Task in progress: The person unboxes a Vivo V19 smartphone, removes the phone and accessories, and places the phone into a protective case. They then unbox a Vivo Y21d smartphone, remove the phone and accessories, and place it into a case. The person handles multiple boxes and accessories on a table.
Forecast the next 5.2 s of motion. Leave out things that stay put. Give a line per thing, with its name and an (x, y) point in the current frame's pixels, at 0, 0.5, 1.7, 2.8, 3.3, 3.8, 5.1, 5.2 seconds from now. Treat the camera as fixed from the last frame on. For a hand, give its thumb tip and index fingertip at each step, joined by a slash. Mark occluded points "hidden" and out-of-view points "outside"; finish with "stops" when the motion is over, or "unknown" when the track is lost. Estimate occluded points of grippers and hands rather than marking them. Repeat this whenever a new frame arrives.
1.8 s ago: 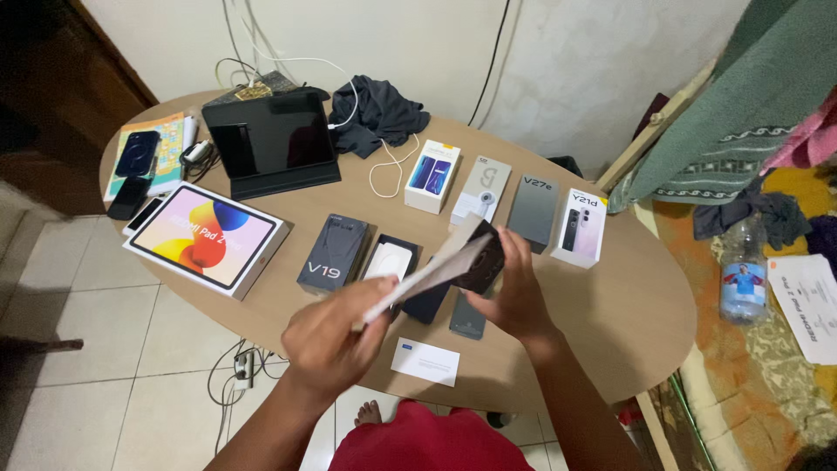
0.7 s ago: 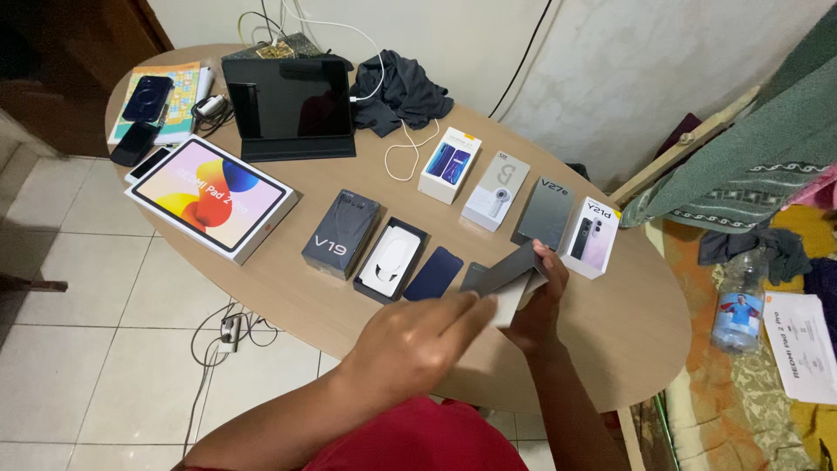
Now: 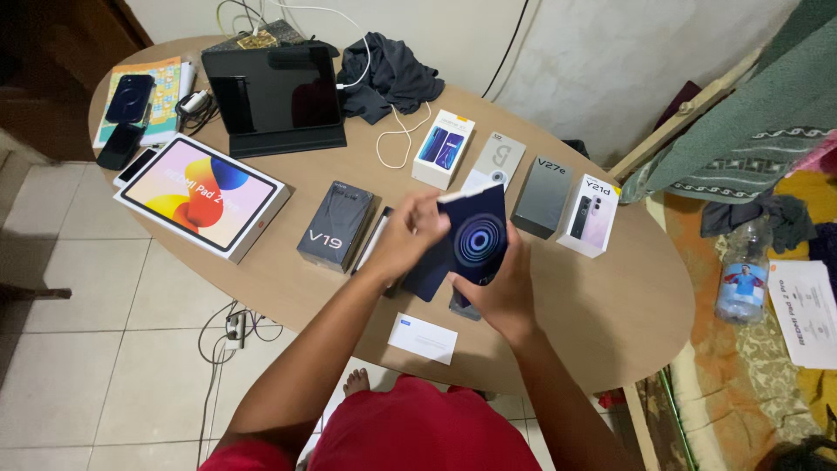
navy V19 sleeve with ring pattern: (476, 235) (454, 251) (513, 271) (466, 251) (473, 227) (470, 234) (460, 270) (455, 274)
white card with blue logo: (422, 338) (422, 338) (426, 337) (393, 188) (394, 196) (392, 191) (440, 240) (441, 217)
left hand: (448, 219)/(441, 193) (445, 255)/(448, 242) (405, 336)/(409, 327) (385, 207)/(391, 203) (383, 215)/(383, 208) (380, 214)/(379, 205) (423, 255)/(427, 244) (417, 247)/(414, 257)
right hand: (453, 278)/(508, 223) (467, 282)/(470, 266) (515, 285)/(528, 264) (480, 277)/(476, 261) (490, 253)/(485, 240) (487, 264)/(485, 243) (482, 288)/(482, 271) (476, 294)/(475, 274)

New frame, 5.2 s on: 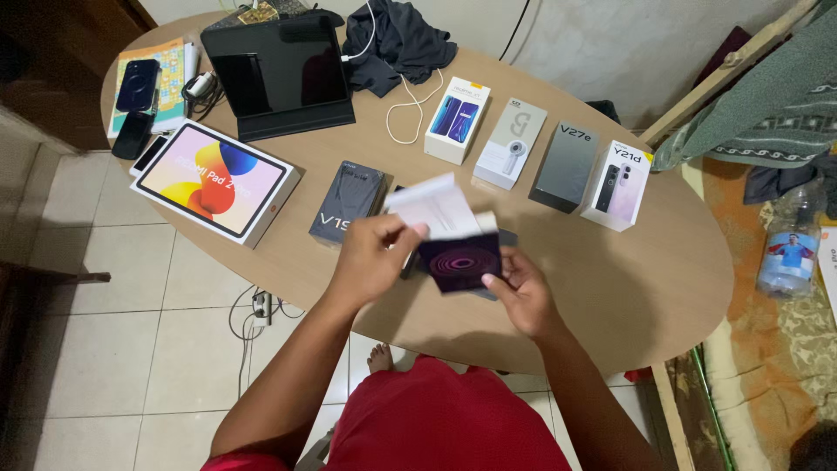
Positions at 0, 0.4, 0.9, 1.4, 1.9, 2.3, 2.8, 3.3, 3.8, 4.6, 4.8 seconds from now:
navy V19 sleeve with ring pattern: (462, 258) (461, 261) (551, 259) (549, 268) (526, 258) (518, 284) (496, 267) (486, 282) stops
dark blue phone-shaped insert sheet: (441, 252) (446, 246) (449, 242) (463, 235) (411, 193) (364, 238) (356, 205) (399, 206) (438, 211) (452, 233) hidden
left hand: (418, 234)/(416, 244) (415, 214)/(428, 198) (446, 279)/(438, 267) (455, 265)/(442, 227) (413, 212)/(409, 203) (385, 242)/(381, 236) (370, 226)/(367, 219) (406, 235)/(401, 240) (438, 254)/(419, 253) (432, 238)/(432, 248) (446, 245)/(436, 268)
right hand: (485, 278)/(483, 257) (487, 281)/(478, 262) (563, 287)/(563, 275) (562, 296)/(566, 278) (546, 287)/(550, 263) (547, 293)/(550, 278) (531, 292)/(521, 266) (520, 298)/(507, 269) (517, 293)/(505, 269) (523, 290)/(513, 267) (523, 292)/(512, 270)

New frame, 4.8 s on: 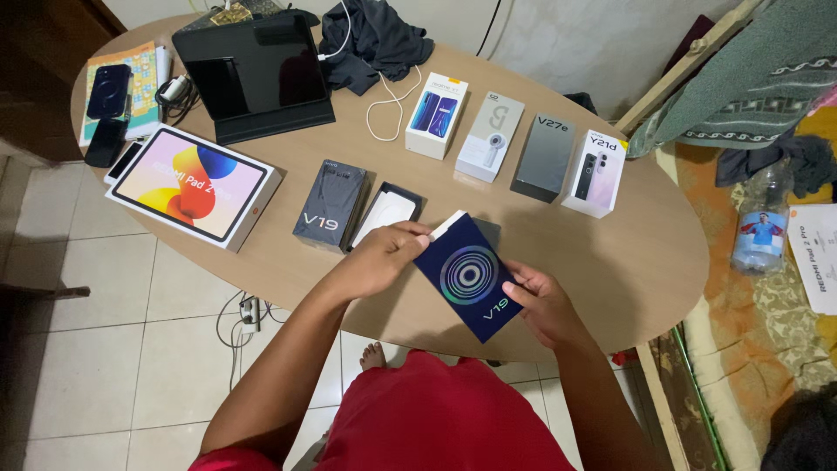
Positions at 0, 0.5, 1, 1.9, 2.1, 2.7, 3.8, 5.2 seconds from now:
navy V19 sleeve with ring pattern: (468, 276) (476, 278) (474, 286) (469, 286) (479, 286) (477, 294) (526, 295) (494, 268)
translucent gray phone case: (489, 234) (489, 234) (489, 234) (489, 234) (489, 234) (489, 234) (482, 251) (369, 237)
left hand: (430, 239)/(421, 263) (436, 269)/(447, 238) (442, 270)/(447, 252) (435, 266)/(444, 255) (444, 289)/(447, 247) (466, 318)/(458, 287) (471, 271)/(455, 238) (375, 249)/(377, 235)
right hand: (507, 284)/(496, 264) (513, 288)/(501, 268) (508, 296)/(496, 274) (502, 296)/(489, 276) (512, 294)/(498, 278) (464, 346)/(495, 264) (509, 320)/(530, 279) (479, 301)/(509, 252)

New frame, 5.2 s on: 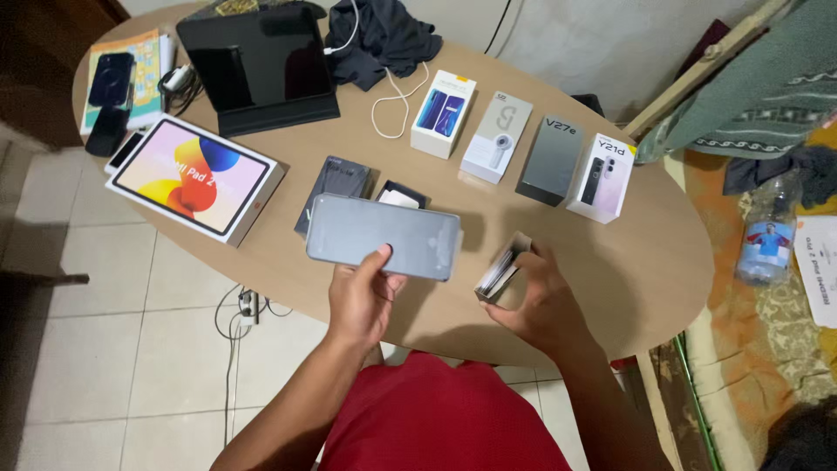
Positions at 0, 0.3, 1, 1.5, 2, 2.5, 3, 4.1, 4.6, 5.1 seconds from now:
navy V19 sleeve with ring pattern: (502, 270) (489, 269) (495, 276) (482, 281) (472, 274) (456, 274) (466, 253) (495, 218) (477, 227) (485, 262)
translucent gray phone case: (383, 237) (381, 245) (414, 259) (416, 238) (426, 228) (416, 188) (445, 173) hidden hidden hidden
V19 box base with white tray: (400, 198) (400, 198) (400, 198) (400, 198) (400, 198) (400, 198) (400, 198) (400, 198) (400, 198) (388, 226)
left hand: (383, 248)/(386, 234) (393, 256)/(392, 246) (428, 274)/(430, 266) (425, 257)/(419, 242) (435, 260)/(426, 246) (420, 217)/(411, 188) (435, 203)/(430, 164) (478, 265)/(473, 227) (454, 270)/(455, 235) (388, 273)/(384, 263)
right hand: (486, 303)/(518, 254) (472, 308)/(506, 255) (472, 304)/(496, 255) (469, 304)/(491, 236) (459, 300)/(484, 231) (478, 276)/(469, 255) (489, 255)/(481, 236) (514, 238)/(519, 211) (497, 245)/(498, 221) (498, 277)/(499, 257)

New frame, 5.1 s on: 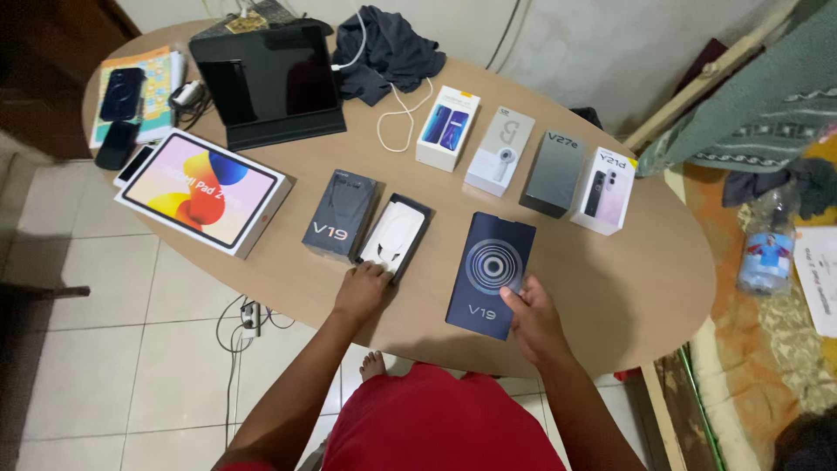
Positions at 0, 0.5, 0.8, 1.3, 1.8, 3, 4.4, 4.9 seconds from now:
navy V19 sleeve with ring pattern: (490, 275) (499, 269) (491, 265) (466, 249) (497, 226) (466, 233) (449, 248) (447, 254)
V19 box base with white tray: (395, 238) (446, 249) stops
left hand: (393, 285)/(389, 274) (447, 296)/(451, 280) (455, 289)/(457, 260) (434, 290)/(427, 247) (503, 318)/(483, 268) (440, 285)/(445, 243) (432, 251)/(430, 228) (425, 246)/(426, 236)
right hand: (504, 290)/(504, 269) (511, 287)/(519, 263) (500, 283)/(507, 257) (482, 270)/(485, 240) (502, 247)/(476, 216) (485, 246)/(507, 200) (457, 266)/(466, 243) (461, 271)/(475, 246)

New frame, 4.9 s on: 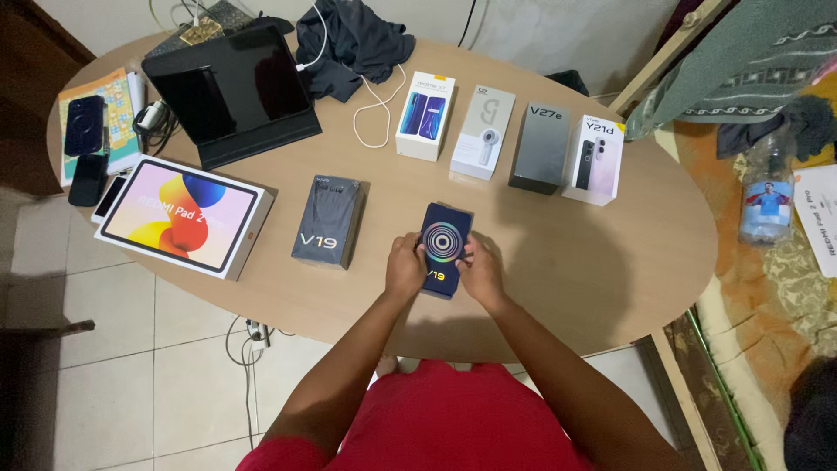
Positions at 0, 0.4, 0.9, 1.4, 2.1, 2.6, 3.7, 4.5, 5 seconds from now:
navy V19 sleeve with ring pattern: (443, 249) (446, 249) (439, 247) (432, 243) (432, 238) (434, 237) (467, 226) (509, 241) (507, 240)
V19 box base with white tray: (443, 253) (446, 253) (439, 250) (433, 245) (432, 242) (435, 239) (468, 230) (509, 246) (518, 243)
dark gray V19 box lid: (330, 221) (330, 221) (330, 221) (330, 221) (343, 223) (356, 244) (356, 244) (376, 243) (446, 257)
left hand: (420, 245)/(420, 235) (419, 246)/(422, 231) (427, 254)/(424, 229) (418, 255)/(411, 232) (370, 252)/(331, 219) (429, 264)/(407, 246) (446, 313)/(412, 245) (395, 263)/(359, 234) (451, 306)/(405, 229)
right hand: (460, 264)/(471, 236) (460, 266)/(469, 238) (445, 273)/(457, 234) (438, 293)/(456, 241) (442, 297)/(468, 254) (450, 252)/(450, 241) (521, 239)/(472, 221) (553, 242)/(515, 232) (534, 244)/(493, 236)

